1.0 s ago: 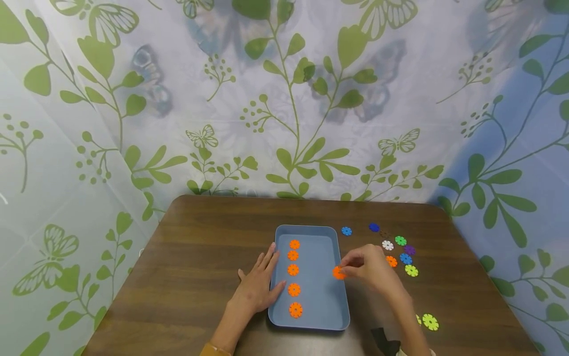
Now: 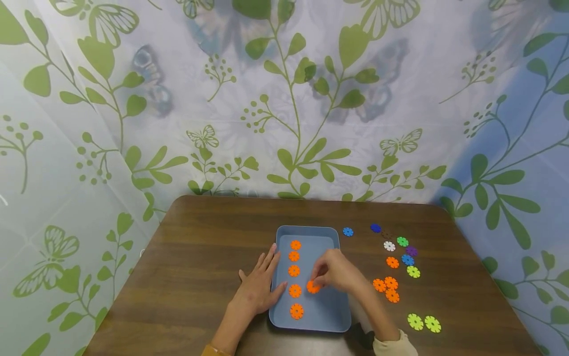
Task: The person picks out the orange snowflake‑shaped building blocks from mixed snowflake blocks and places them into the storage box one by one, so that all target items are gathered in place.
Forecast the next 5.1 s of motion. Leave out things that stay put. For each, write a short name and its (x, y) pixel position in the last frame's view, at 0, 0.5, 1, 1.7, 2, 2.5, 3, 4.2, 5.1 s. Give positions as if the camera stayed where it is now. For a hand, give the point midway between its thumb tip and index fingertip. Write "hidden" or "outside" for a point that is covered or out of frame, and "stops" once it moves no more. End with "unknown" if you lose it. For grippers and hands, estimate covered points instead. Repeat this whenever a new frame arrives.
orange snowflake block: (314, 287) (315, 298) (313, 294) (315, 300) stops
right hand: (318, 284) (319, 295) (316, 291) (314, 297) (315, 297) (317, 297) (317, 296) (389, 270) (399, 292)

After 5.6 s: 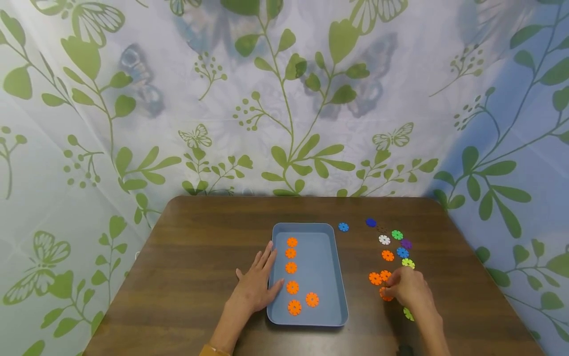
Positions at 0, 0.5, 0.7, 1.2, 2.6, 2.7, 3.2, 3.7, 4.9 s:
orange snowflake block: (386, 294) (379, 300) (380, 300) (374, 285) (318, 262) (316, 263) (308, 271) (309, 277) (313, 280)
right hand: (391, 292) (383, 299) (383, 299) (380, 284) (321, 259) (318, 261) (313, 268) (312, 276) (315, 279)

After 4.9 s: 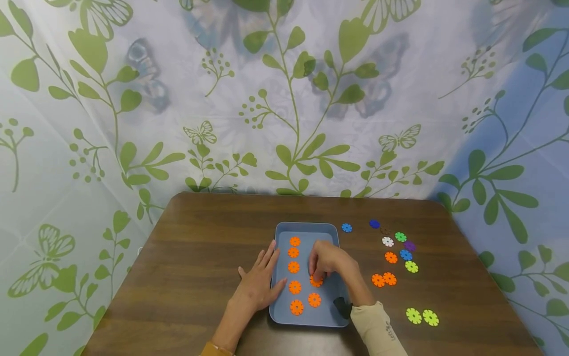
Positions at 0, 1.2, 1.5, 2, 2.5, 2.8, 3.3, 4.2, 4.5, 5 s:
right hand: (318, 279) (314, 267) (322, 248) (372, 248) (388, 271) (387, 276) (386, 277) (393, 281) stops

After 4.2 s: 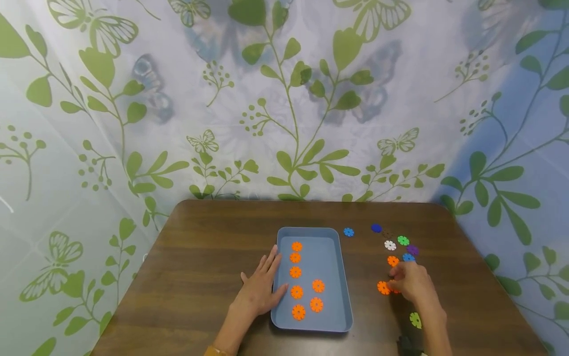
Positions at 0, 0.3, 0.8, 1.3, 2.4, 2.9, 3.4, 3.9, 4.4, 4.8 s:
orange snowflake block: (395, 290) (395, 290) (395, 287) (389, 273) (353, 250) (329, 247) (318, 251) (315, 258) (317, 265) (317, 267)
right hand: (395, 284) (395, 284) (395, 281) (395, 272) (358, 248) (334, 245) (322, 249) (319, 257) (321, 263) (323, 267)

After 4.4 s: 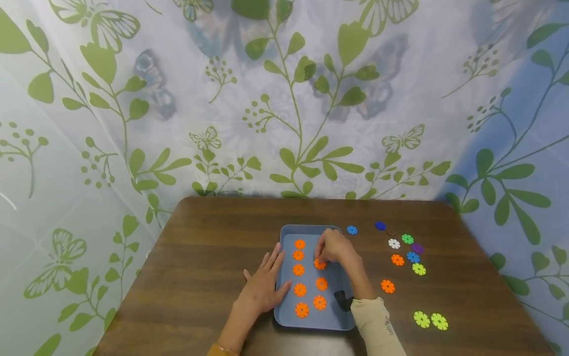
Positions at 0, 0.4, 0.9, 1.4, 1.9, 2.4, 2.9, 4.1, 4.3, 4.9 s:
right hand: (324, 261) (326, 265) (325, 265) (324, 253) (340, 241) (369, 249) (389, 276) (393, 287) stops

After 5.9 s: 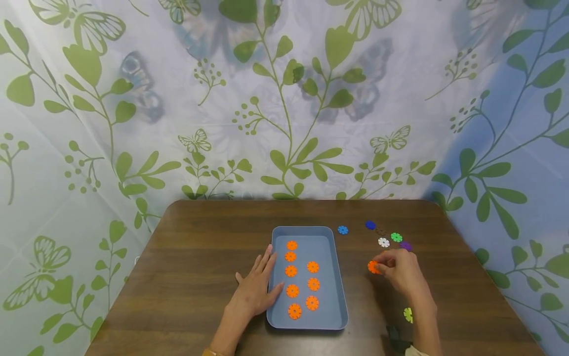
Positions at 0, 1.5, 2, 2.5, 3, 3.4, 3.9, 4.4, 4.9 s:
orange snowflake block: (374, 267) (333, 231) (320, 236) (317, 244) (313, 250) (312, 253) stops
right hand: (381, 267) (338, 229) (325, 234) (321, 243) (319, 248) (318, 252) (316, 253) (315, 245) (323, 230)

